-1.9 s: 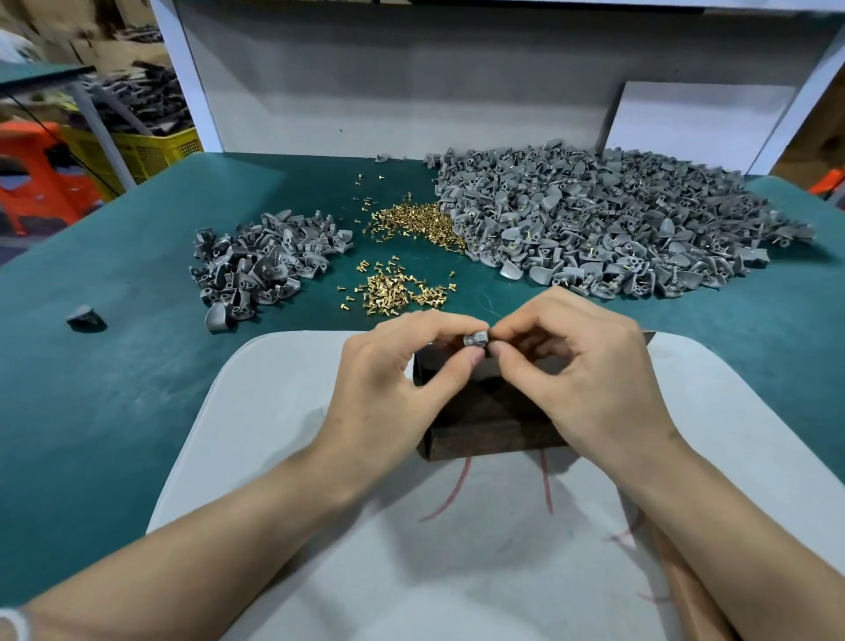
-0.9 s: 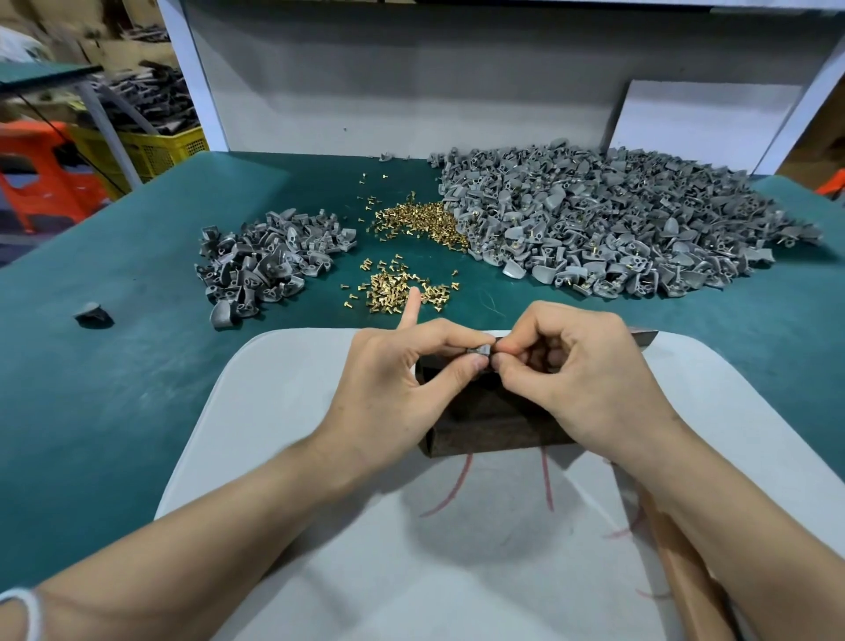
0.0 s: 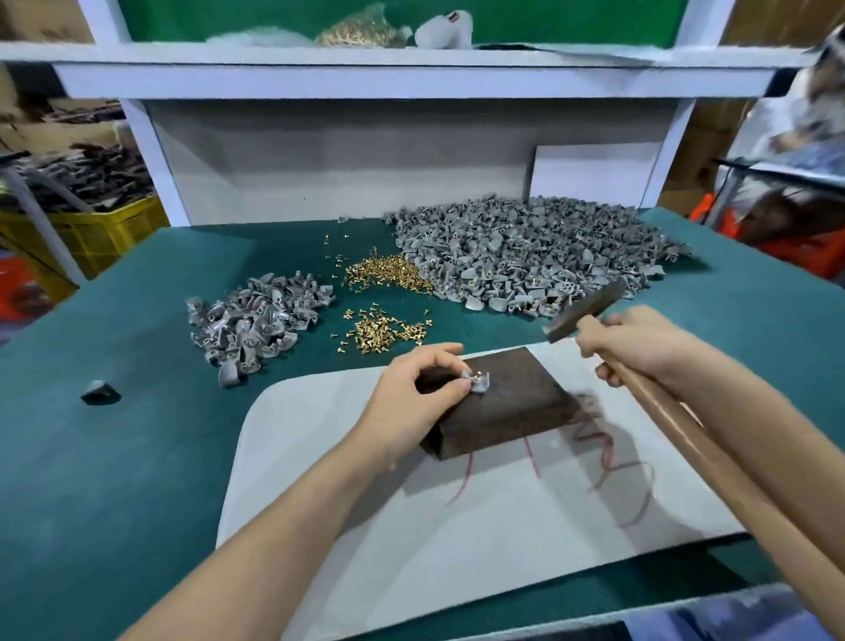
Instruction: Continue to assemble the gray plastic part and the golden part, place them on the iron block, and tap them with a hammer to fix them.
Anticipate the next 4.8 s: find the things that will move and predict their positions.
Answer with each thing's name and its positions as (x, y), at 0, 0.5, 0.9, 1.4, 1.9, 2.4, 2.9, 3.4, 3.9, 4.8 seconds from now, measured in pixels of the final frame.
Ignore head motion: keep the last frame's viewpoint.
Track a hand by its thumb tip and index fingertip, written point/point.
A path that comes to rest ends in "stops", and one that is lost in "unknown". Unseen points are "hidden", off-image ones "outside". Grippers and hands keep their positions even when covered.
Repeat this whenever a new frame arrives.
hammer with wooden handle: (673, 420) (616, 440) (615, 442) (616, 465) (624, 437) (632, 413) (615, 446) (665, 385) (617, 399) (668, 423)
gray plastic part: (478, 382) (480, 384) (480, 383) (480, 384) (480, 382) (481, 377) (485, 385) (481, 382) (485, 326) (492, 298)
left hand: (471, 383)/(472, 376) (466, 383)/(467, 382) (468, 383)/(468, 384) (466, 383)/(466, 386) (465, 383)/(467, 386) (467, 376)/(469, 385) (470, 381)/(470, 385) (465, 387)/(465, 390) (475, 326)/(479, 327) (483, 295)/(492, 293)
right hand: (582, 350)/(596, 348) (491, 328)/(520, 362) (497, 321)/(527, 355) (496, 321)/(517, 365) (505, 313)/(525, 356) (519, 312)/(541, 347) (500, 327)/(529, 369) (575, 265)/(583, 301) (575, 329)/(578, 349) (542, 307)/(545, 302)

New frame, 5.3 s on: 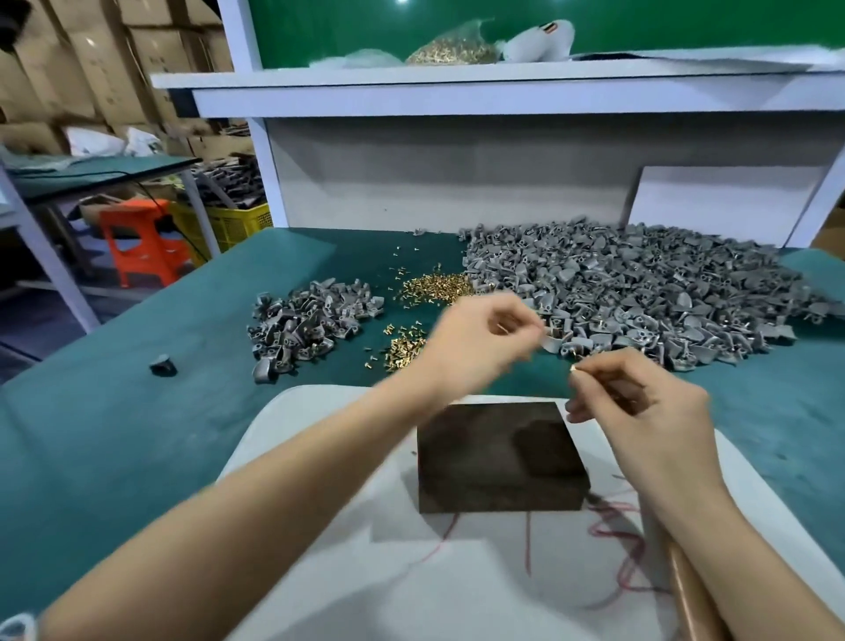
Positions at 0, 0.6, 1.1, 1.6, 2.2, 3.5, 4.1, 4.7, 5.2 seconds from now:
small golden rivet: (573, 369) (545, 409) (534, 400) (518, 404) hidden hidden (515, 410) stops
left hand: (532, 332)/(540, 335) (337, 324)/(338, 329) (495, 391)/(518, 381) (503, 405)/(510, 388) (496, 398)/(510, 382) (505, 426)/(503, 398) (507, 424)/(510, 394) (509, 426)/(510, 396) (507, 429)/(508, 402)
right hand: (573, 378)/(572, 379) (543, 421)/(547, 420) (536, 410)/(537, 409) (513, 408)/(522, 407) (516, 401)/(520, 407) (509, 414)/(511, 416) (512, 411)/(519, 424) stops

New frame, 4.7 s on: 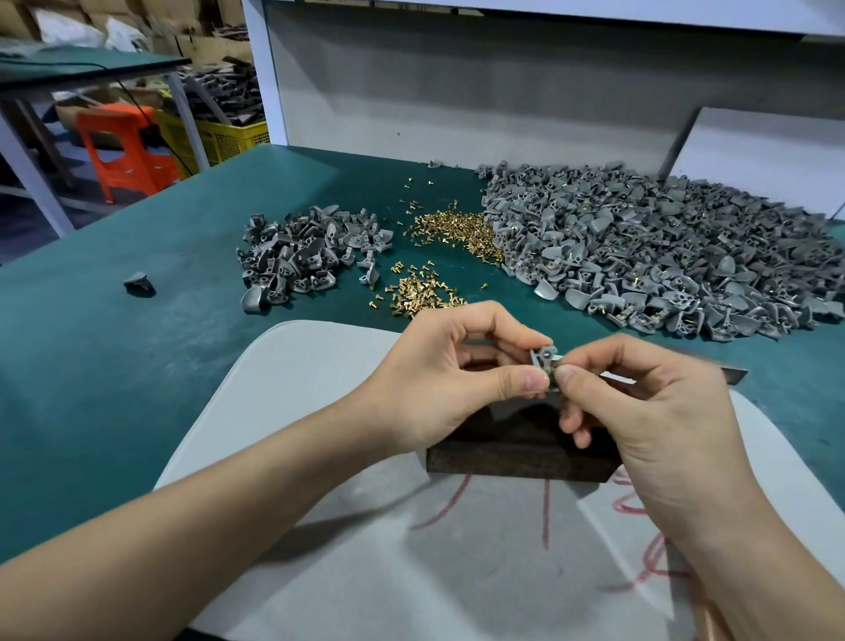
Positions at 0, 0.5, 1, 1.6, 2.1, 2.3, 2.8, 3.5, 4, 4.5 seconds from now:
hammer with wooden handle: (705, 605) (705, 605) (705, 605) (705, 605) (705, 605) (699, 530) (710, 550) (644, 550) (643, 566) (674, 585)
gray plastic part: (547, 365) (544, 368) (545, 358) (548, 357) (519, 368) (519, 379) stops
small golden rivet: (554, 369) (551, 372) hidden hidden (522, 365) (520, 373) (516, 373) hidden hidden (520, 376)
left hand: (544, 385)/(553, 351) (541, 388)/(550, 357) (540, 366)/(548, 342) (534, 364)/(555, 334) (512, 365)/(516, 356) (511, 371)/(508, 367) (504, 375)/(502, 372) (506, 380)/(498, 379) stops
right hand: (547, 367)/(557, 380) (542, 372)/(556, 384) (561, 373)/(548, 373) (553, 365)/(551, 380) (636, 369)/(692, 393) (646, 391)/(694, 422) (593, 378)/(615, 385) (553, 311)/(569, 368) (554, 316)/(570, 378) (585, 268)/(599, 329)

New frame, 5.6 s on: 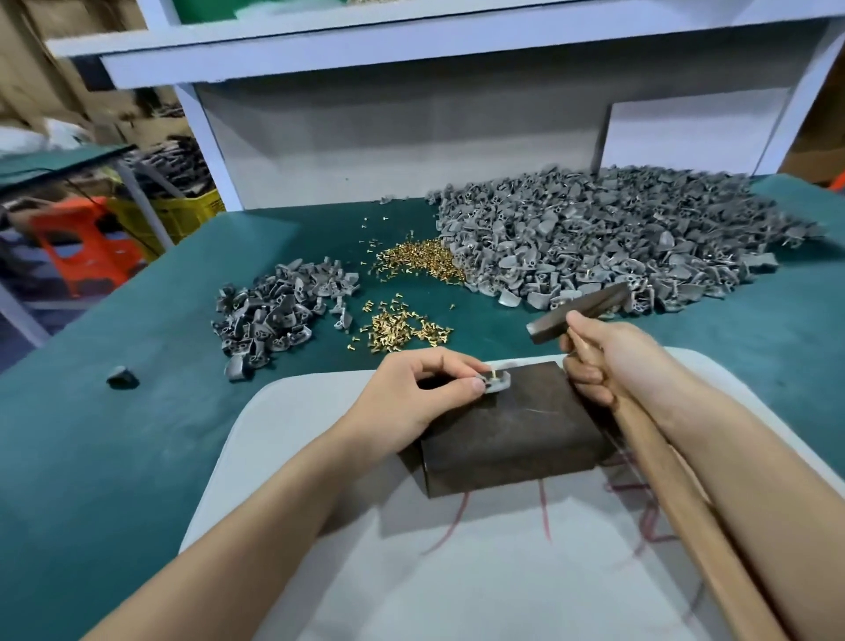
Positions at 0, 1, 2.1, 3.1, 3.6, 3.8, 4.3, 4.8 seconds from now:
hammer with wooden handle: (654, 456) (676, 443) (661, 437) (617, 559) stops
gray plastic part: hidden hidden hidden (506, 408) (503, 404) (503, 404) (509, 400) (491, 386)
left hand: (481, 385)/(479, 394) (442, 305)/(437, 290) (374, 298)/(382, 292) (461, 350)/(464, 338) (485, 365)/(481, 357) (483, 366)/(478, 360) (491, 395)/(498, 390) (490, 384)/(485, 374)
right hand: (560, 312)/(562, 349) (567, 312)/(571, 344) (608, 297)/(623, 320) (499, 393)/(534, 403) (491, 368)/(492, 355) (484, 367)/(481, 356) (510, 398)/(518, 401) (487, 395)/(497, 396)

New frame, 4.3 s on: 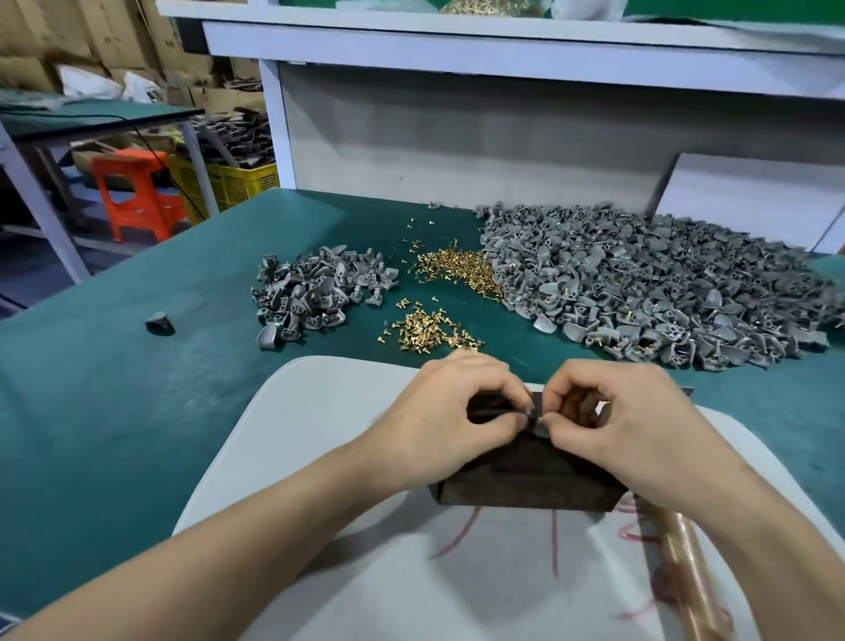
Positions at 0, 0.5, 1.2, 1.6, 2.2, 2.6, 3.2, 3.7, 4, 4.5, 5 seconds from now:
gray plastic part: (539, 423) (524, 405) (512, 394) stops
left hand: (518, 415)/(527, 411) (520, 403)/(519, 392) (506, 407)/(505, 381) stops
right hand: (539, 421)/(549, 425) (518, 413)/(528, 416) (517, 397)/(525, 407) (517, 401)/(526, 410) (512, 399)/(520, 411) (530, 393)/(520, 405) (514, 406)/(516, 409) (521, 409)/(523, 415) (529, 412)/(537, 416) (516, 408)/(521, 414) (524, 410)/(528, 414)

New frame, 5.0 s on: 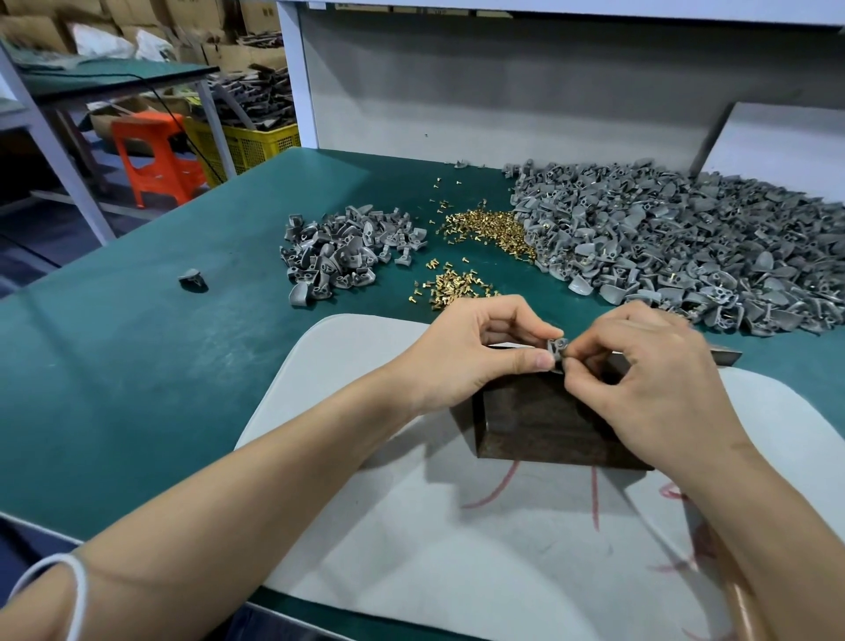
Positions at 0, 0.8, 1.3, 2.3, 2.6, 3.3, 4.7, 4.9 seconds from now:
hammer with wooden handle: (723, 558) (720, 477) (748, 465) (776, 494) (772, 490) (768, 494) (729, 545) (724, 546)
gray plastic part: (557, 354) (554, 363) (554, 366) (560, 374) stops
left hand: (547, 366)/(552, 342) (547, 366)/(556, 346) (547, 366)/(545, 357) (541, 373)/(544, 364) (545, 374)/(541, 364) (553, 371)/(542, 363) (542, 375)/(538, 373) (544, 376)/(538, 374)
right hand: (565, 369)/(571, 372) (659, 364)/(694, 405) (667, 356)/(677, 364) (605, 318)/(653, 364) (601, 309)/(643, 364) (596, 318)/(624, 375) (617, 316)/(637, 384) (606, 321)/(625, 388)

